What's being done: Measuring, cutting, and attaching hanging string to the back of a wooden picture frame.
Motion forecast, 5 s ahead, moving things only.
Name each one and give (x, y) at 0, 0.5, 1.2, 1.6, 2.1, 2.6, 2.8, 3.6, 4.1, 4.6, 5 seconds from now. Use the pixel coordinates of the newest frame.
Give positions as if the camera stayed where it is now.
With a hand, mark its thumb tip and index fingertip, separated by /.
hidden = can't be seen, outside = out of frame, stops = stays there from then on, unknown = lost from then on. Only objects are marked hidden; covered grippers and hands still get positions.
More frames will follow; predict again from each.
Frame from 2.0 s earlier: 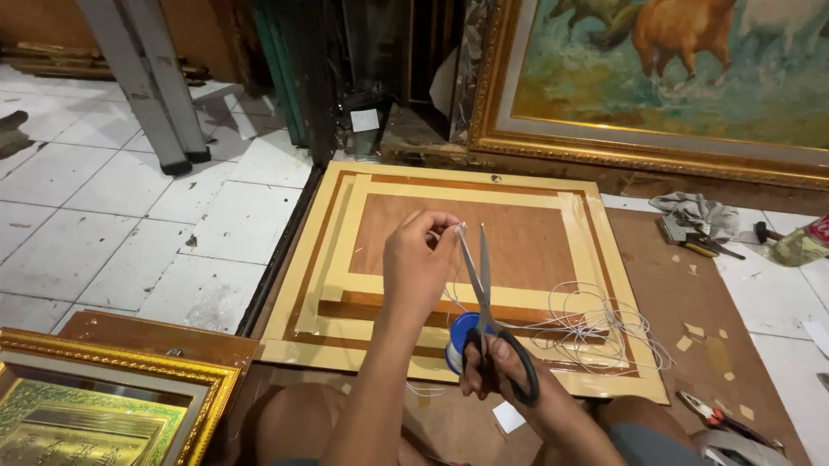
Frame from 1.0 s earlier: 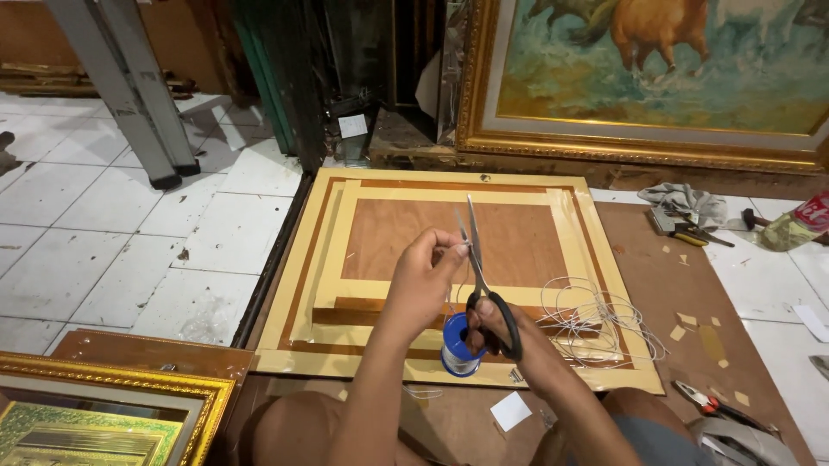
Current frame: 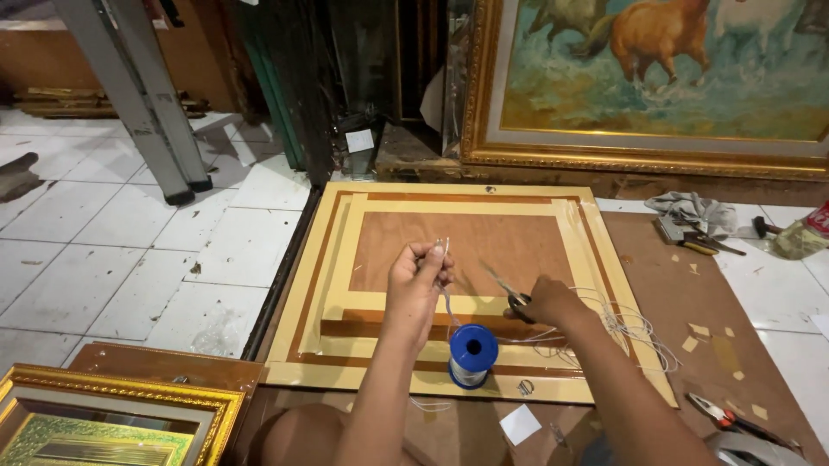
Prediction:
white string: (570, 331) (571, 328) (595, 331) (613, 335) (491, 278) (508, 269) (480, 174) (519, 221) (477, 259) (503, 268) (419, 158)
left hand: (440, 249)/(440, 248) (436, 235)/(433, 234) (460, 233)/(460, 230) (484, 234)/(483, 228) (501, 232)/(496, 223) (443, 149)/(451, 141) (344, 130)/(355, 122) (296, 271)/(266, 272) (432, 213)/(442, 207) (466, 192)/(467, 230) (280, 126)/(273, 158)
right hand: (507, 316)/(538, 305) (505, 308)/(508, 296) (473, 233)/(470, 222) (484, 224)/(479, 225) (491, 228)/(486, 187) (487, 167)/(476, 195) (514, 176)/(512, 197) (566, 208)/(568, 214) (499, 219)/(496, 233) (474, 210)/(465, 224) (538, 165)/(537, 176)

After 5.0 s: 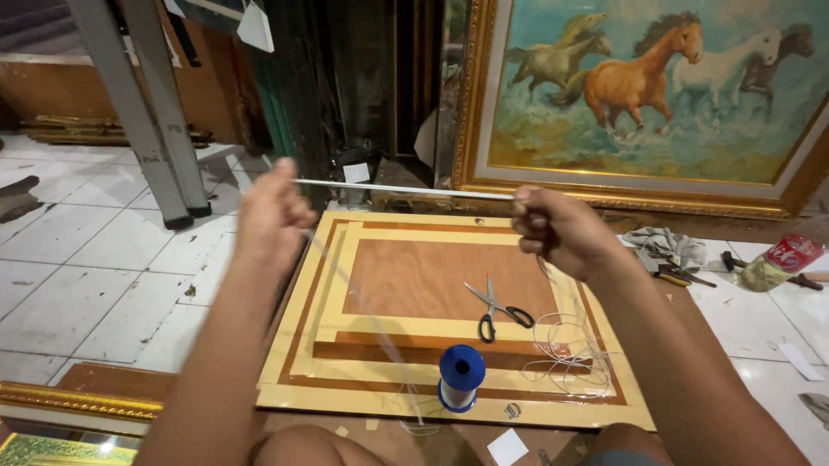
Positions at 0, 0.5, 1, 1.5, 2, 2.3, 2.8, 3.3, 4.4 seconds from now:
white string: (414, 190) (387, 210) (457, 299) (437, 241) (396, 228) (452, 241) (428, 302) (450, 211) (430, 307)
left hand: (291, 160)/(283, 188) (140, 206)/(137, 246) (431, 246)/(443, 254) (373, 233)/(382, 241) (193, 238)/(181, 275) (247, 236)/(230, 247) (505, 205)/(493, 202) (379, 195)/(376, 211) (481, 194)/(484, 218)
right hand: (519, 198)/(519, 208) (592, 199)/(606, 214) (494, 258)/(493, 266) (508, 245)/(510, 254) (563, 209)/(580, 225) (552, 206)/(554, 217) (478, 206)/(471, 229) (528, 209)/(532, 219) (484, 224)/(495, 237)

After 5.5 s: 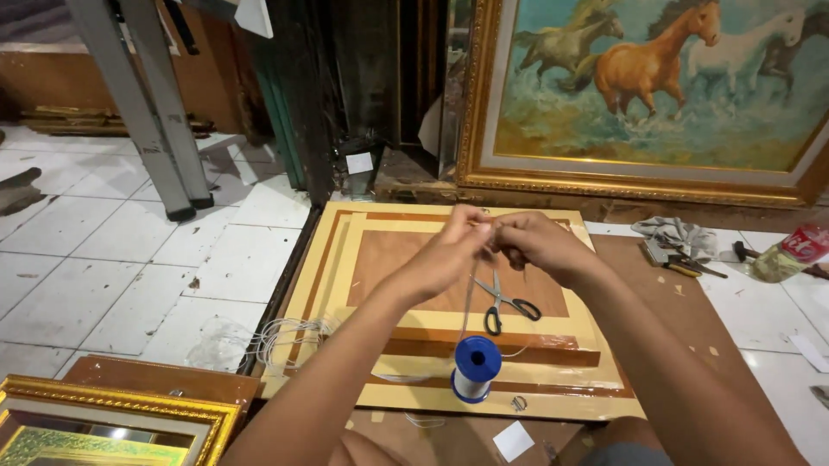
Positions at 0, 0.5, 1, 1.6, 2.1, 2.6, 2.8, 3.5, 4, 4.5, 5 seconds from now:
black-handled scissors: (500, 299) (500, 299) (502, 300) (510, 293) (472, 325) (464, 301) (470, 302) (471, 292) (471, 294) (472, 291) (491, 294)
white string: (466, 304) (338, 340) (312, 345) (318, 345) (317, 344) (311, 343) (309, 347) (305, 343) stops
left hand: (480, 230)/(484, 221) (450, 249)/(454, 250) (443, 258)/(447, 257) (446, 254)/(448, 252) (442, 239)/(438, 254) (436, 242)/(438, 248) (439, 246)/(439, 254) (447, 255)/(446, 264) (448, 261)/(449, 266) (447, 258)/(450, 263) (444, 245)/(446, 245)
right hand: (494, 236)/(488, 249) (490, 236)/(484, 252) (506, 326)/(534, 309) (511, 304)/(514, 311) (470, 345)/(469, 358) (458, 318)/(465, 330) (461, 314)/(469, 326) (455, 310)/(477, 326) (460, 312)/(480, 335) (462, 307)/(479, 333) (485, 315)/(494, 325)

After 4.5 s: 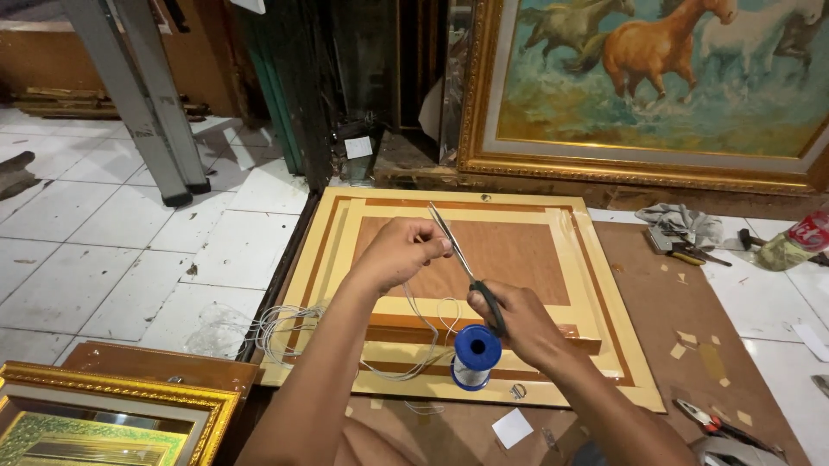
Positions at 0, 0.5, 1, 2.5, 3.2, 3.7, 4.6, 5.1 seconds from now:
black-handled scissors: (474, 281) (493, 283) (500, 285) (517, 297) stops
white string: (298, 333) (301, 331) (313, 333) (402, 237) (444, 259) (439, 193) (459, 192) (444, 204)
left hand: (449, 247)/(451, 252) (445, 233)/(447, 233) (429, 226)/(437, 225) (356, 218)/(359, 222) (460, 202)/(460, 211) (296, 222)/(291, 227) (429, 215)/(431, 212) (297, 240)/(293, 243)
right hand: (463, 297)/(481, 323) (486, 304)/(496, 314) (509, 299)/(530, 285) (507, 182)/(495, 182) (490, 181)/(475, 173) (609, 158)/(603, 156) (554, 167)/(542, 160) (638, 160)/(633, 151)

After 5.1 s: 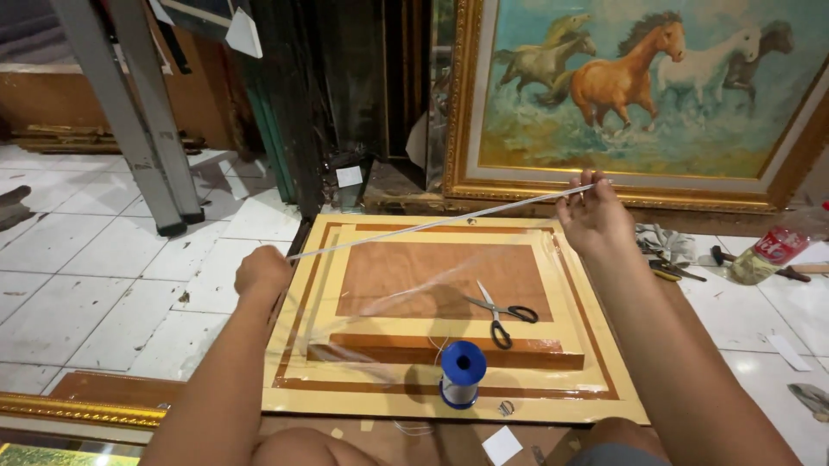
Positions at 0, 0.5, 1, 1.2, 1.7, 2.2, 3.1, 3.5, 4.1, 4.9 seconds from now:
white string: (427, 225) (437, 284) (421, 272) (415, 274) (414, 303) (412, 323) (420, 319) (421, 317) (420, 322) (428, 323)
left hand: (287, 263)/(284, 265) (484, 207)/(485, 212) (398, 238)/(398, 241) (349, 262)/(351, 266) (451, 205)/(454, 201) (440, 223)/(439, 227) (478, 210)/(482, 211) (466, 222)/(468, 225) (431, 231)/(435, 228) (452, 234)/(457, 229)
right hand: (604, 182)/(598, 173) (494, 187)/(481, 181) (538, 180)/(522, 177) (561, 177)/(552, 169) (505, 182)/(486, 177) (520, 184)/(501, 179) (506, 186)/(491, 181) (515, 187)/(506, 183) (490, 209)/(476, 210) (449, 242)/(441, 249)

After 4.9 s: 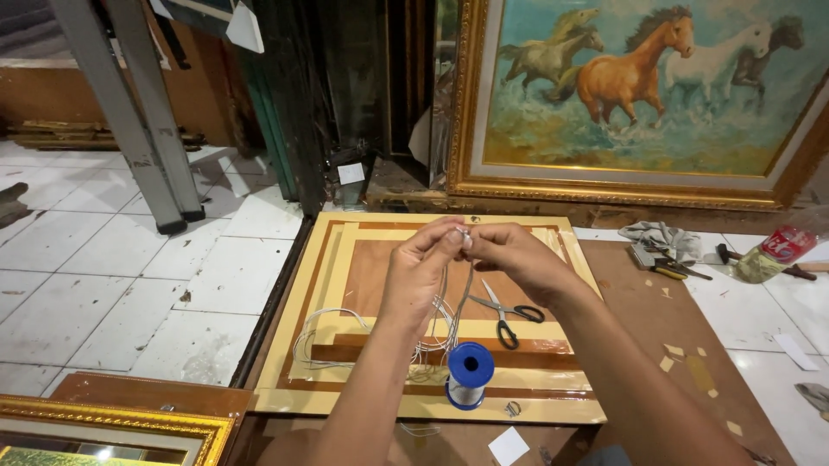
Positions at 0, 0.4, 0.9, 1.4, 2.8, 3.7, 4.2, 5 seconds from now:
white string: (437, 324) (431, 327) (433, 319) (454, 206) (547, 280) stops
blue spool of string: (469, 374) (469, 374) (469, 374) (469, 374) (369, 428) (374, 435) stops
left hand: (461, 233)/(466, 227) (437, 223)/(443, 217) (481, 219)/(446, 190) (437, 157)/(425, 167) (374, 414)/(379, 391) (501, 407)/(506, 399) (511, 413)/(516, 403) (517, 424)/(510, 403)
right hand: (458, 240)/(449, 248) (437, 231)/(426, 234) (463, 148)/(458, 154) outside (540, 394)/(537, 388) (535, 400)/(533, 394) (534, 399)/(532, 395) (522, 407)/(516, 402)

